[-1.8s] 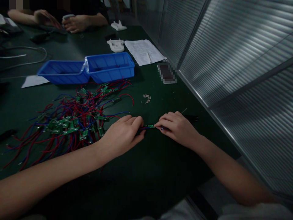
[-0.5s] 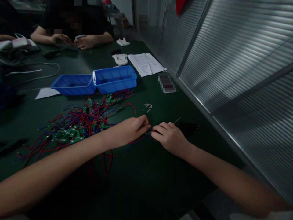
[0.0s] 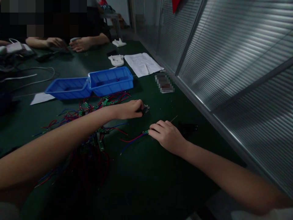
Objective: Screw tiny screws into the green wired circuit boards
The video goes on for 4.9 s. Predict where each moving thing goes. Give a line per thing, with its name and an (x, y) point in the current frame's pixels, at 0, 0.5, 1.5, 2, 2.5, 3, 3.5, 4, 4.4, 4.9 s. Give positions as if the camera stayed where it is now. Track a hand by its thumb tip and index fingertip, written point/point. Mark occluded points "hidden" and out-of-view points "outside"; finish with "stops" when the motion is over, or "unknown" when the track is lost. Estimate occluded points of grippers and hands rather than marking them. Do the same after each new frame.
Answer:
small purple-handled screwdriver: (166, 126) (165, 126) (166, 127) (166, 126) (167, 128) (165, 129) (165, 128) (164, 125) (164, 113) (156, 104)
left hand: (142, 114)/(143, 110) (146, 113)/(145, 111) (144, 111)/(144, 110) (144, 117)/(145, 115) (146, 131)/(142, 126) (147, 134)/(141, 129) (146, 134)/(143, 128) (146, 136)/(146, 131) (145, 136)/(144, 132) (144, 136)/(143, 132)
right hand: (153, 133)/(150, 133) (153, 133)/(150, 133) (153, 134)/(150, 133) (152, 135)/(151, 133) (154, 134)/(153, 130) (153, 135)/(152, 131) (154, 134)/(153, 132) (155, 133)/(153, 131) (153, 120)/(152, 117) (145, 110)/(145, 108)

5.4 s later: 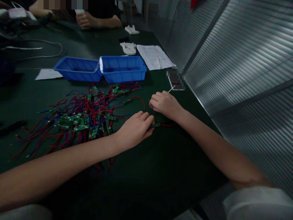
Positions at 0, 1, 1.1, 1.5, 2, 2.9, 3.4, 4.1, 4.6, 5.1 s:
small purple-handled screwdriver: (163, 98) (178, 122) (178, 122) (176, 121) (171, 120) (174, 125) (180, 106) (177, 112) (173, 117) (167, 115)
left hand: (154, 129)/(152, 125) (158, 127)/(159, 129) (158, 128)/(160, 129) (158, 127)/(156, 128) (153, 129)/(152, 125) (153, 130)/(153, 125) stops
right hand: (154, 105)/(153, 105) (164, 128)/(163, 125) (164, 128)/(164, 125) (164, 126)/(164, 124) (160, 126)/(159, 124) (161, 135)/(159, 126) (189, 88)/(183, 109) (182, 99)/(179, 115) (179, 104)/(178, 120) (172, 110)/(164, 114)

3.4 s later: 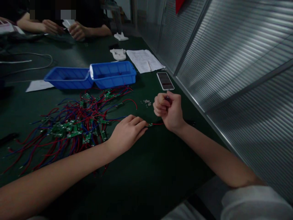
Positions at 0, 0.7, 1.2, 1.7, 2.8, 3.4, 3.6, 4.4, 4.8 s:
small purple-handled screwdriver: (165, 104) (164, 110) (160, 115) (153, 113) (159, 117) (162, 115) stops
right hand: (171, 87)/(169, 106) (166, 97)/(167, 113) (164, 102)/(166, 117) (156, 108)/(150, 112) (149, 118)/(154, 117) (153, 112)/(161, 117) unknown

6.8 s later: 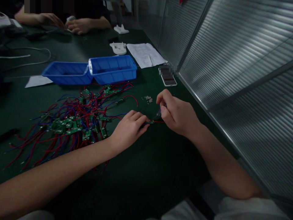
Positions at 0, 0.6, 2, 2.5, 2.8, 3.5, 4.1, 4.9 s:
small purple-handled screwdriver: (160, 113) (159, 115) (165, 116) (163, 117) (159, 115) (163, 119) (165, 118) (166, 116)
right hand: (159, 107)/(159, 105) (159, 111)/(156, 106) (157, 116)/(164, 115) (156, 117)/(164, 115) (158, 112)/(158, 109) (158, 118)/(167, 116) (157, 115)/(162, 111) (158, 115)/(162, 115)

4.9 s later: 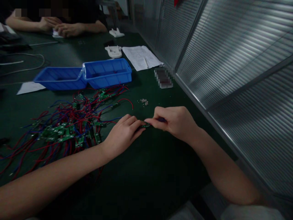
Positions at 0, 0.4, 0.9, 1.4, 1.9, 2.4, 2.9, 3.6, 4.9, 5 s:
small purple-handled screwdriver: (160, 120) (156, 118) (154, 118) (155, 118) (153, 119) (154, 118) (153, 118) (159, 118) (154, 118) (154, 119)
right hand: (151, 120)/(156, 119) (156, 115)/(153, 113) (155, 115)/(153, 113) (155, 113)/(154, 113) (155, 114)/(153, 114) (155, 113)/(154, 113) (154, 115)/(154, 113) (152, 118)/(161, 117) (156, 116)/(153, 114) (154, 117)/(155, 116)

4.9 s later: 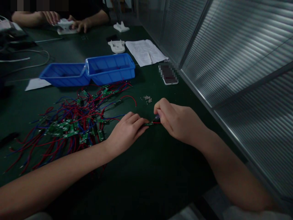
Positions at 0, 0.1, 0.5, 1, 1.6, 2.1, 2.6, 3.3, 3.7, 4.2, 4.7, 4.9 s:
small purple-handled screwdriver: (158, 117) (159, 117) (161, 118) (165, 118) (161, 116) (162, 117) (165, 117) (159, 120) (163, 115) (163, 120) (165, 118) (159, 118)
right hand: (160, 115)/(157, 112) (159, 115)/(159, 114) (162, 118)/(159, 113) (159, 116)/(165, 115) (162, 113)/(161, 111) (160, 112)/(164, 112) (157, 116)/(165, 115) (156, 120)/(153, 117) (157, 114)/(162, 113) (156, 120)/(164, 116) (158, 116)/(167, 116) (161, 115)/(158, 111)

